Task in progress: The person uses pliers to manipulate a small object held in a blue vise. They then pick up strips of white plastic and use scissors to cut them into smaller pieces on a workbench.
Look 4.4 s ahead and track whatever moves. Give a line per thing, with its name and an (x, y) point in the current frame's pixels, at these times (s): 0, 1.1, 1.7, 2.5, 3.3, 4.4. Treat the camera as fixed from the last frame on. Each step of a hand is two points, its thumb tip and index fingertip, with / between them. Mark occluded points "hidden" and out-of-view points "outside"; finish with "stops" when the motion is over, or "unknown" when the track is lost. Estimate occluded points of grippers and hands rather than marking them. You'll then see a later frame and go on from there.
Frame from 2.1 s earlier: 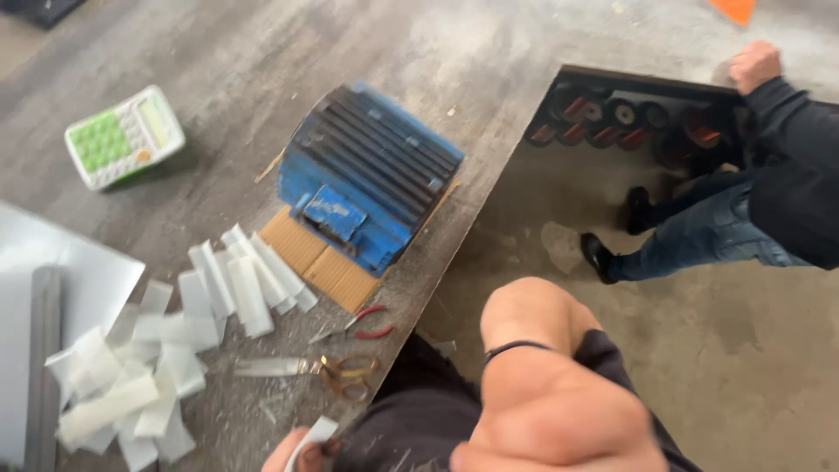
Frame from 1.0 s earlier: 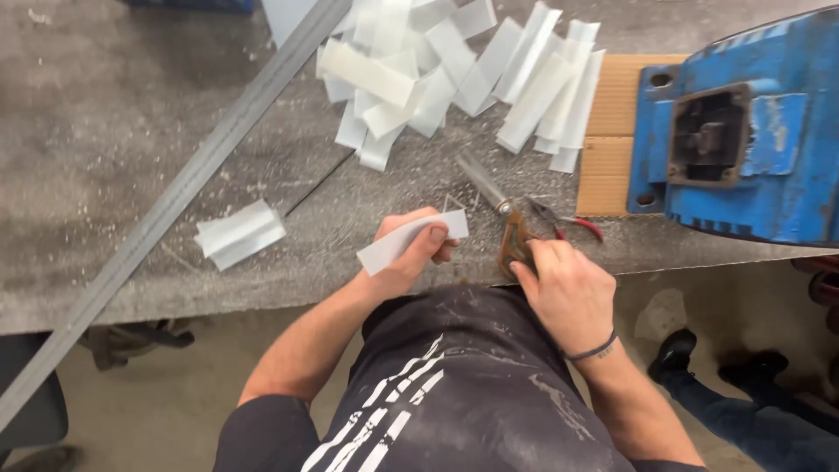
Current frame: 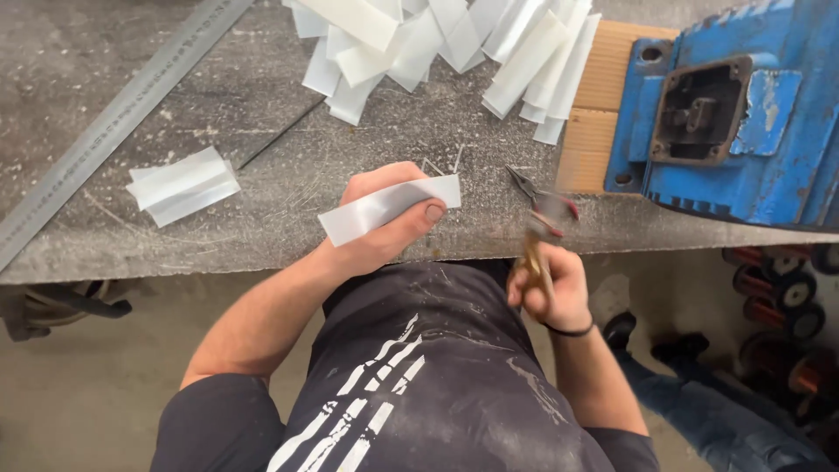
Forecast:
brass-handled scissors: (537, 236) (455, 230) (453, 230) (455, 232) (459, 226) (463, 194)
white plastic strip: (389, 205) (396, 210) (396, 209) (395, 212) (398, 214) (246, 214)
left hand: (437, 206)/(437, 202) (436, 207)/(438, 203) (431, 206)/(433, 202) (429, 209)/(433, 205) (434, 211)/(433, 205) (290, 251)/(262, 214)
right hand: (524, 300)/(517, 279) (460, 307)/(444, 253) (460, 304)/(443, 252) (458, 303)/(449, 255) (453, 296)/(453, 263) (469, 263)/(462, 234)

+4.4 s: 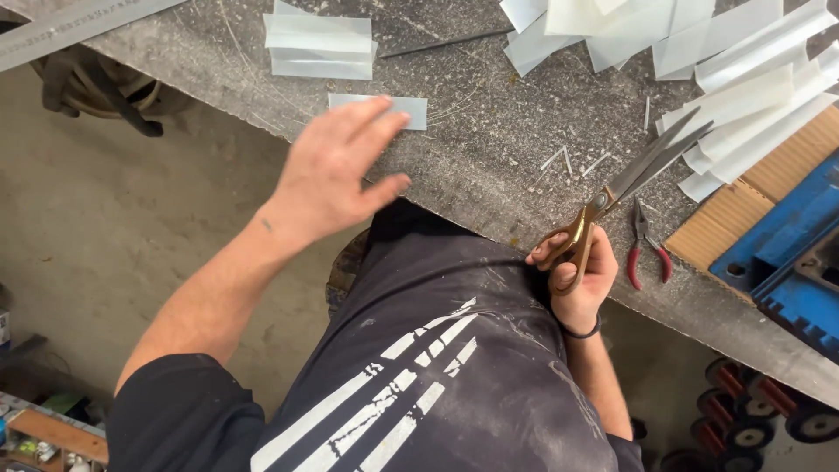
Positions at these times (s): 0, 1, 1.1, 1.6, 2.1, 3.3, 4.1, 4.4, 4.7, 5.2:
brass-handled scissors: (599, 205) (574, 199) (576, 198) (577, 222) (564, 292) (566, 272) stops
white plastic strip: (378, 111) (398, 198) (447, 203) (548, 243) (605, 222) (593, 210) (585, 205) (585, 204) (585, 212) (583, 219)
left hand: (399, 172)/(393, 120) (410, 220)/(409, 224) (447, 228)/(443, 236) (520, 253)/(526, 225) (571, 228)/(572, 218) (578, 220)/(574, 218) (577, 221)/(560, 221) (576, 221)/(561, 220) (571, 227)/(564, 228) (571, 232)/(564, 237)
right hand: (569, 276)/(563, 241) (533, 252)/(544, 240) (529, 250)/(540, 236) (522, 248)/(548, 238) (542, 341)/(555, 304) (544, 336)/(546, 295) stops

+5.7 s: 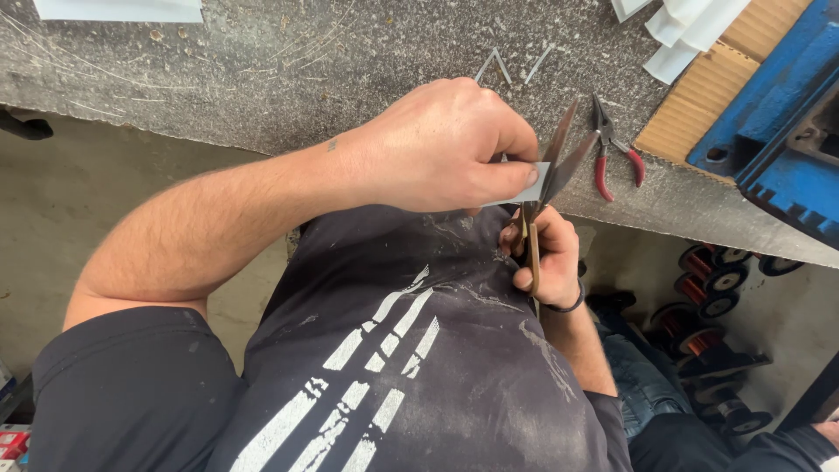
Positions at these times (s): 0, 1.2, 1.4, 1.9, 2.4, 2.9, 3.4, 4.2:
brass-handled scissors: (532, 210) (521, 215) (522, 216) (561, 182) (586, 131) (571, 126) (557, 105) (581, 110)
white plastic strip: (516, 190) (474, 210) (475, 211) (315, 115) outside stops
white plastic strip: hidden hidden hidden hidden hidden outside outside (460, 102)
left hand: (529, 171)/(517, 182) (523, 175)/(497, 185) (526, 179)/(495, 189) (400, 143)/(390, 132) unknown
right hand: (519, 280)/(515, 232) (518, 287)/(507, 237) (515, 287)/(506, 239) (539, 262)/(528, 208) (537, 201)/(553, 183) (530, 186)/(541, 173) (523, 169)/(535, 157) (548, 196)/(540, 165)

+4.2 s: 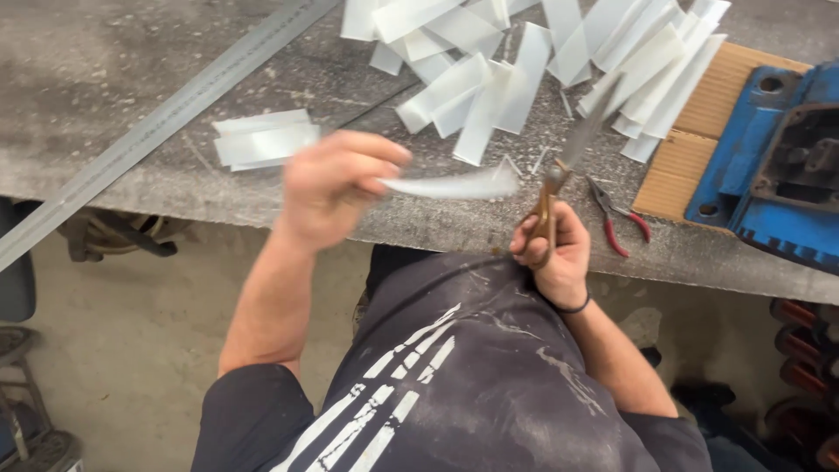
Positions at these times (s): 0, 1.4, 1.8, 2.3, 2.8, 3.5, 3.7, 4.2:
brass-handled scissors: (554, 180) (528, 181) (525, 227) (534, 287) stops
white plastic strip: (448, 185) (495, 225) (480, 216) (481, 253) (478, 253) (474, 255) stops
left hand: (386, 176)/(382, 174) (492, 208)/(487, 193) (483, 206)/(499, 201) (511, 256)/(502, 250) (511, 254)/(500, 249) (507, 253)/(493, 251) (508, 254)/(490, 251) (507, 255)/(474, 252)
right hand: (541, 244)/(536, 223) (498, 240)/(516, 222) (507, 268)/(525, 242) (545, 346)/(546, 309) (558, 348)/(547, 313) stops

